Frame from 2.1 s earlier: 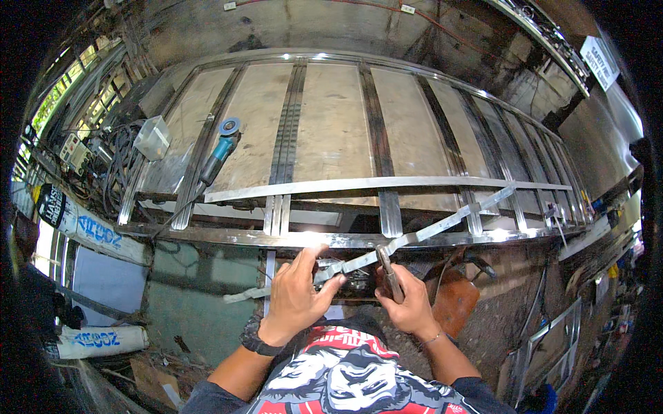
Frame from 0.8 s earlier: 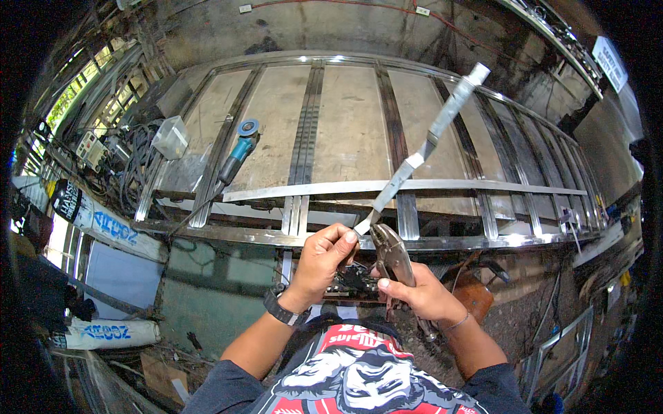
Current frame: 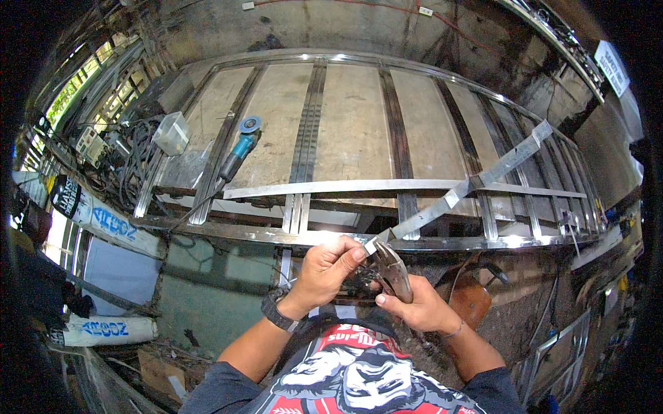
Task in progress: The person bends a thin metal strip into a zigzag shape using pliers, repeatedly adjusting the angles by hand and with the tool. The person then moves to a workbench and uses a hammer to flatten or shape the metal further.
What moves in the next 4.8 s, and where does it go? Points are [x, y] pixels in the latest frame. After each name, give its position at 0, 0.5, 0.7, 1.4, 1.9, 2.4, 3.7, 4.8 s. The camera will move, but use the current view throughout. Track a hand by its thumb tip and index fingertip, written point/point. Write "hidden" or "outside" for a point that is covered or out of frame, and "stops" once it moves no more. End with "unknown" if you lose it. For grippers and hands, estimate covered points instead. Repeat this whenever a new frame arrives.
zigzag metal strip: [375, 244] [372, 247] [373, 245] [360, 221] [353, 221] [347, 209] [354, 235] [371, 232]
locking pliers: [395, 277] [390, 290] [388, 290] [399, 264] [391, 272] [408, 263] [408, 262] [423, 243]
left hand: [362, 253]/[363, 262] [360, 255]/[358, 264] [360, 252]/[356, 265] [343, 227]/[348, 234] [330, 226]/[339, 238] [316, 221]/[328, 239] [339, 255]/[352, 238] [357, 253]/[336, 254]
right hand: [376, 302]/[372, 290] [371, 317]/[361, 301] [372, 315]/[362, 301] [380, 252]/[375, 256] [377, 259]/[364, 272] [397, 269]/[380, 263] [418, 237]/[397, 235] [423, 231]/[423, 211]

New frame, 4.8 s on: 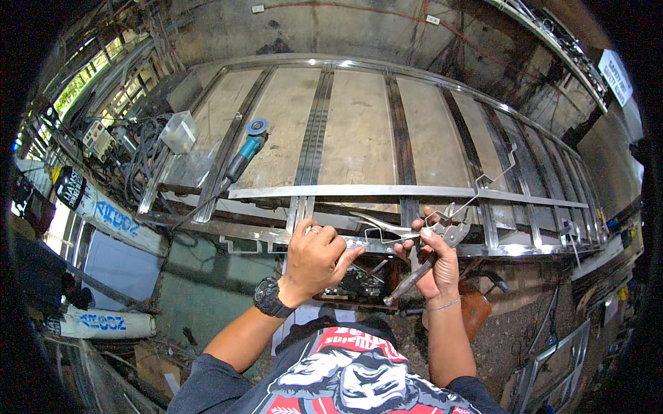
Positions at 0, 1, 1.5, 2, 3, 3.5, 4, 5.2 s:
zigzag metal strip: [375, 234] [382, 220] [402, 245] [412, 255] [410, 275] [413, 263] [387, 234] [387, 239]
locking pliers: [425, 246] [417, 278] [406, 278] [414, 266] [412, 281] [413, 263] [405, 259] [414, 248]
left hand: [360, 253]/[339, 254] [364, 247]/[351, 244] [382, 273]/[366, 264] [387, 285]/[371, 278] [380, 300]/[366, 284] [387, 285]/[370, 281] [365, 266]/[352, 257] [347, 244]/[330, 214]
right hand: [425, 234]/[426, 215] [418, 284]/[391, 267] [388, 290]/[378, 276] [397, 257]/[407, 240] [395, 266]/[407, 252] [397, 246]/[415, 217] [396, 262]/[397, 243] [425, 225]/[425, 217]

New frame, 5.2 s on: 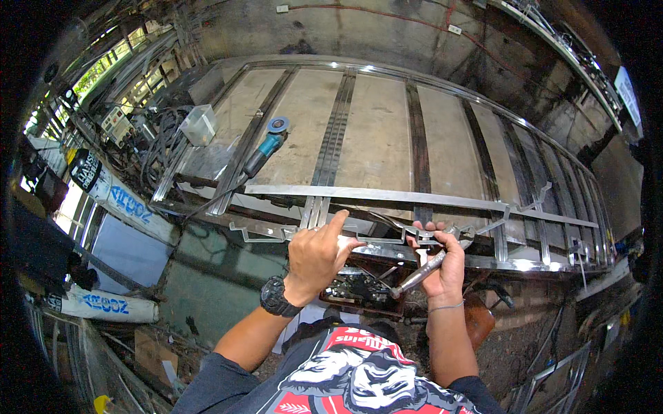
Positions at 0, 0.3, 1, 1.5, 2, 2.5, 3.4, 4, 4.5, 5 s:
zigzag metal strip: [399, 242] [403, 235] [399, 235] [390, 238] [395, 241] [400, 236] [411, 212] [441, 202] [428, 197] [430, 201]
locking pliers: [425, 254] [425, 250] [421, 251] [420, 253] [425, 252] [442, 249] [431, 274] [396, 277] [389, 271] [387, 270]
left hand: [359, 244]/[345, 213] [358, 240]/[344, 212] [359, 242]/[345, 219] [357, 241]/[342, 215] [364, 243]/[352, 216] [313, 248]/[303, 217] [320, 241]/[320, 238] [350, 234]/[352, 229] [349, 228]/[349, 217] [358, 239]/[350, 221]
right hand: [436, 232]/[438, 224] [433, 230]/[434, 223] [432, 228]/[431, 221] [432, 231]/[431, 225] [436, 234]/[434, 228] [453, 232]/[451, 225] [433, 258]/[426, 251] [385, 281]/[372, 268] [385, 260]/[358, 259] [380, 248]/[353, 249]

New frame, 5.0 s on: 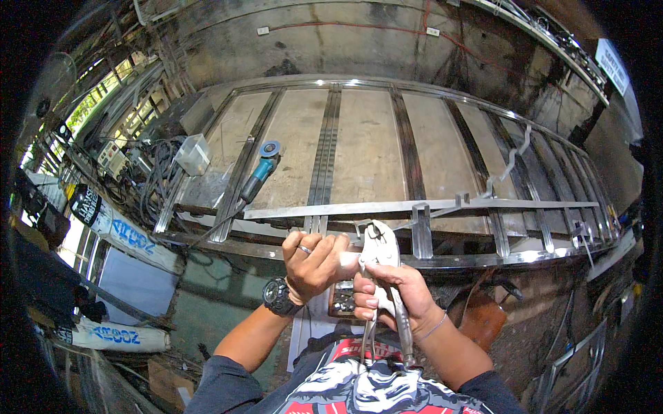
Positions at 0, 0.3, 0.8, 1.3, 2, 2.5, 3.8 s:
zigzag metal strip: [420, 210] [420, 205] [415, 205] [419, 209] [402, 194] [407, 198] [404, 200]
locking pliers: [384, 282] [387, 283] [384, 284] [375, 287] [442, 271] [414, 266] [399, 261]
left hand: [354, 255]/[345, 238] [343, 249]/[342, 243] [335, 250]/[333, 244] [335, 250]/[334, 241] [317, 240]/[317, 233] [322, 237]/[325, 232] [350, 223]/[336, 220]
right hand: [376, 261]/[350, 265] [372, 265]/[352, 268] [371, 264]/[346, 269] [369, 264]/[341, 282] [447, 280]/[413, 262] [389, 269]/[386, 279] [370, 253]/[387, 274]

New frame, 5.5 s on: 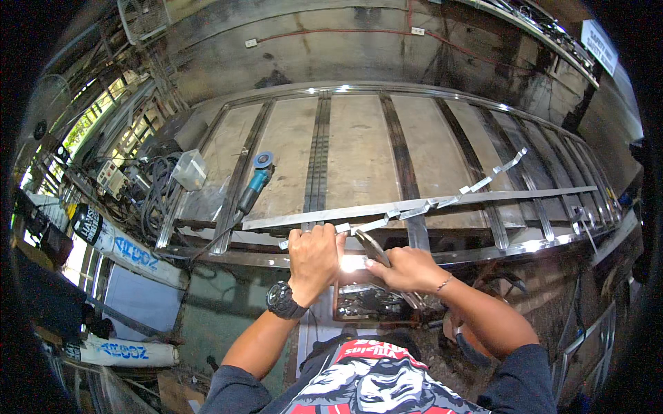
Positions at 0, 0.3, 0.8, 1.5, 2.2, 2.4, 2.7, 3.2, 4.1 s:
zigzag metal strip: [395, 214] [402, 219] [359, 226] [351, 251] [373, 219] [374, 221] [394, 222] [368, 212] [370, 241]
locking pliers: [384, 262] [383, 262] [426, 283] [449, 292] [465, 299] [476, 306] [478, 300] [449, 264] [397, 282]
left hand: [345, 236]/[331, 240] [341, 237]/[331, 240] [316, 248]/[309, 261] [321, 290]/[311, 281] [371, 228]/[361, 220] [377, 230]/[373, 227] [398, 226]/[397, 231] [356, 199]/[364, 236] [356, 247]/[358, 262]
right hand: [369, 267]/[387, 271] [367, 270]/[382, 270] [416, 284]/[410, 283] [442, 292]/[435, 291] [465, 304]/[449, 294] [475, 314]/[461, 298] [473, 310]/[462, 293] [435, 281]/[426, 273] [380, 305]/[374, 297]

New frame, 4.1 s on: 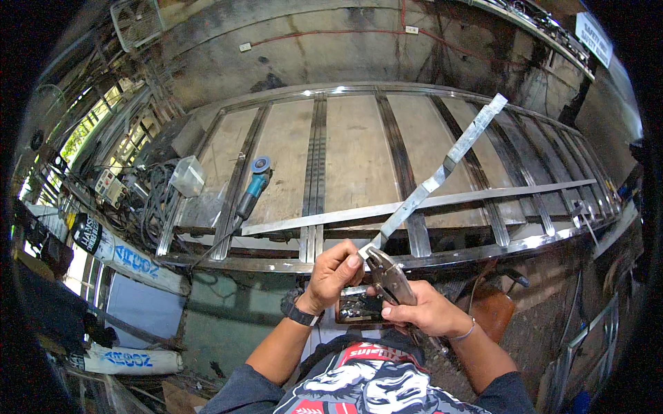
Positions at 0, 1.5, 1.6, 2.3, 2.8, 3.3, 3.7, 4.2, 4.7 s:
zigzag metal strip: [369, 249] [367, 248] [369, 250] [332, 260] [327, 262] [364, 267] [401, 302] [407, 309] [407, 314]
locking pliers: [397, 290] [429, 284] [434, 289] [419, 280] [408, 272] [415, 285] [430, 303] [423, 316] [418, 324]
left hand: [354, 257]/[358, 271] [353, 261]/[358, 255] [352, 262]/[358, 254] [375, 269]/[368, 243] [366, 263]/[372, 243] [377, 274]/[376, 250] [390, 305]/[409, 284] [383, 317]/[411, 294] [386, 326]/[412, 302]
right hand: [381, 313]/[374, 305] [428, 289]/[412, 284] [433, 291]/[416, 286] [404, 297]/[402, 285] [397, 288]/[398, 269] [406, 287]/[414, 264] [413, 289]/[424, 271] [403, 318]/[410, 298] [398, 321]/[403, 306]

